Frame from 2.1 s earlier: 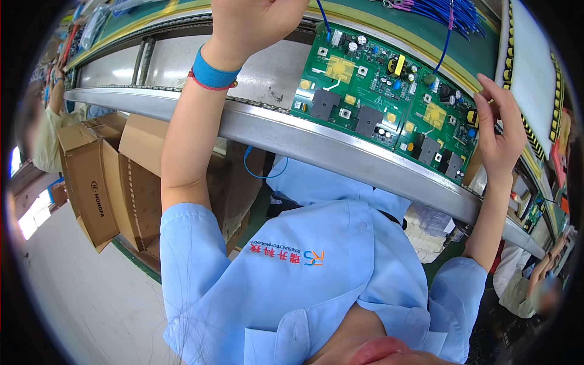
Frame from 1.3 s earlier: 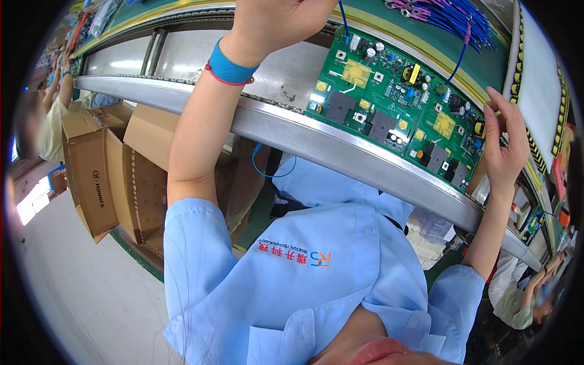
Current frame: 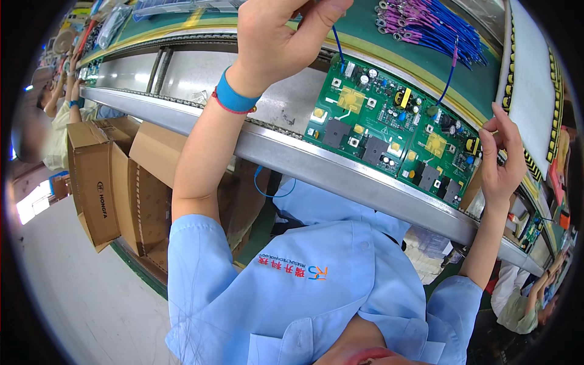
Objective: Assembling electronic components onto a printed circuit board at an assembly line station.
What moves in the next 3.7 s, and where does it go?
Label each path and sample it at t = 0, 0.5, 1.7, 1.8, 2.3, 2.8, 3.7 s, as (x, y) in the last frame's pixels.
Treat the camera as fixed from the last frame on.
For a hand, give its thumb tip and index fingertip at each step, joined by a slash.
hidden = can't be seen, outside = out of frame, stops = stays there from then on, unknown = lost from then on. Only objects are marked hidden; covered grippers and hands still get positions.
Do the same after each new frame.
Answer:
green circuit board panel: (403, 134) (403, 134) (439, 136) (447, 143) (506, 194) (519, 204) (535, 220)
green circuit board panel: hidden (91, 78) (137, 81) (145, 67) (206, 66) (348, 101) (390, 122)
left hand: outside outside (109, 86)/(105, 82) (110, 79)/(107, 76) (131, 69)/(146, 78) (249, 73)/(237, 86) (423, 6)/outside
right hand: (483, 129)/(493, 104) (481, 132)/(488, 107) (339, 138)/(343, 133) (348, 137)/(351, 132) (450, 163)/(457, 156) (483, 166)/(485, 165) (510, 185)/(511, 183)

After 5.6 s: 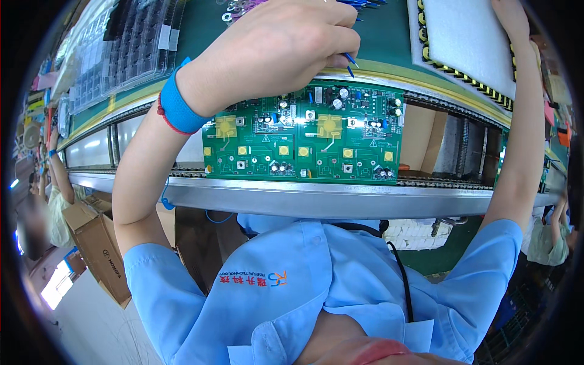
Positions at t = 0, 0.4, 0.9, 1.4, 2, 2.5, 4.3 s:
blue wire with ring terminal: (349, 60) (313, 79) (320, 81) (326, 82) (290, 68) stops
blue wire with ring terminal: (349, 70) hidden hidden hidden (248, 91) (197, 77) (181, 84)
yellow and black transformer: hidden hidden hidden hidden (385, 103) (386, 105) (341, 126)
left hand: (333, 56)/(337, 53) (303, 74)/(306, 72) (304, 84)/(299, 79) (320, 61)/(341, 43) (271, 70)/(246, 12) (205, 44)/(192, 42) (180, 76)/(177, 80)

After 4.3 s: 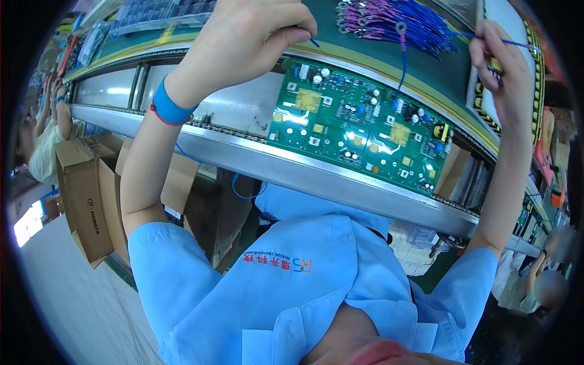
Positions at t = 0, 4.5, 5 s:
yellow and black transformer: (495, 73) (361, 82) (370, 88)
right hand: (492, 30)/(470, 22) (376, 94)/(363, 56) (385, 95)/(374, 66)

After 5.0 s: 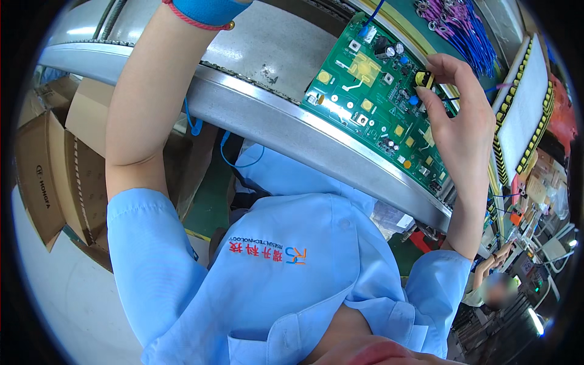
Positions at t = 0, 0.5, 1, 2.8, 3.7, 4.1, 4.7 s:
black box relay: hidden hidden hidden (457, 46) (375, 125) (399, 140) (399, 140)
black box relay: hidden hidden hidden (419, 22) (416, 71) (413, 92) (346, 91)
black box relay: hidden hidden hidden hidden (446, 182) (424, 165) (427, 168)
right hand: (429, 90)/(435, 60) (423, 89)/(430, 57) (439, 81)/(450, 46) unknown

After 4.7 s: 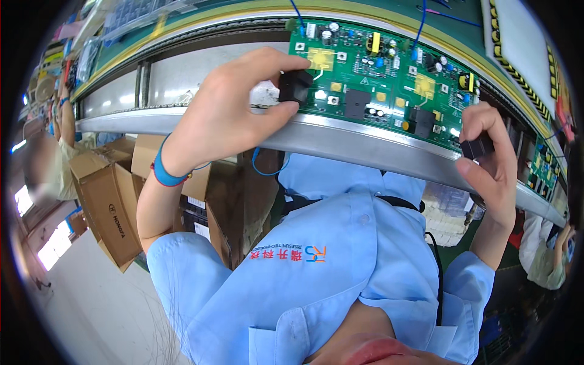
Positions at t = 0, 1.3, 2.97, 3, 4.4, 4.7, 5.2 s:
green circuit board panel: (394, 82) (394, 82) (478, 112) (479, 112) (524, 138) stops
black box relay: (295, 87) (303, 100) (422, 118) (422, 118) hidden hidden hidden
black box relay: (476, 148) (447, 130) (548, 172) stops
left hand: (280, 107)/(303, 67) (287, 118)/(313, 78) (360, 78)/(365, 70) (359, 79)/(365, 71) (359, 93)/(362, 84) (360, 97)/(362, 89) (363, 100)/(365, 92)
right hand: (452, 168)/(463, 127) (453, 148)/(451, 106) (373, 145)/(365, 119) (376, 144)/(369, 118) (451, 126)/(460, 122) (454, 127)/(461, 120) (475, 133)/(478, 126)

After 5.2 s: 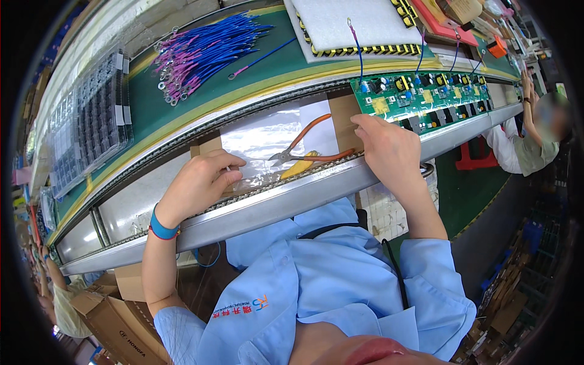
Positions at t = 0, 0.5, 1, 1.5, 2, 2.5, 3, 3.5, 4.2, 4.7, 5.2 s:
green circuit board panel: (407, 101) (421, 98) (435, 95) (440, 95) stops
left hand: (239, 176)/(241, 166) (239, 179)/(240, 168) (235, 182)/(235, 172) (236, 167)/(239, 152) (250, 161)/(243, 146) (254, 171)/(244, 167) (261, 169)/(258, 157) (254, 153)/(242, 108) (246, 144)/(243, 141) (258, 167)/(246, 166) (258, 166)/(246, 165)
right hand: (362, 131)/(360, 123) (389, 117)/(386, 109) (421, 106)/(418, 100) (324, 91)/(320, 80) (243, 144)/(241, 139) (242, 167)/(244, 148) (234, 158)/(237, 148) (231, 136)/(223, 123) (246, 154)/(256, 149) (250, 182)/(260, 171) (251, 179)/(260, 171)

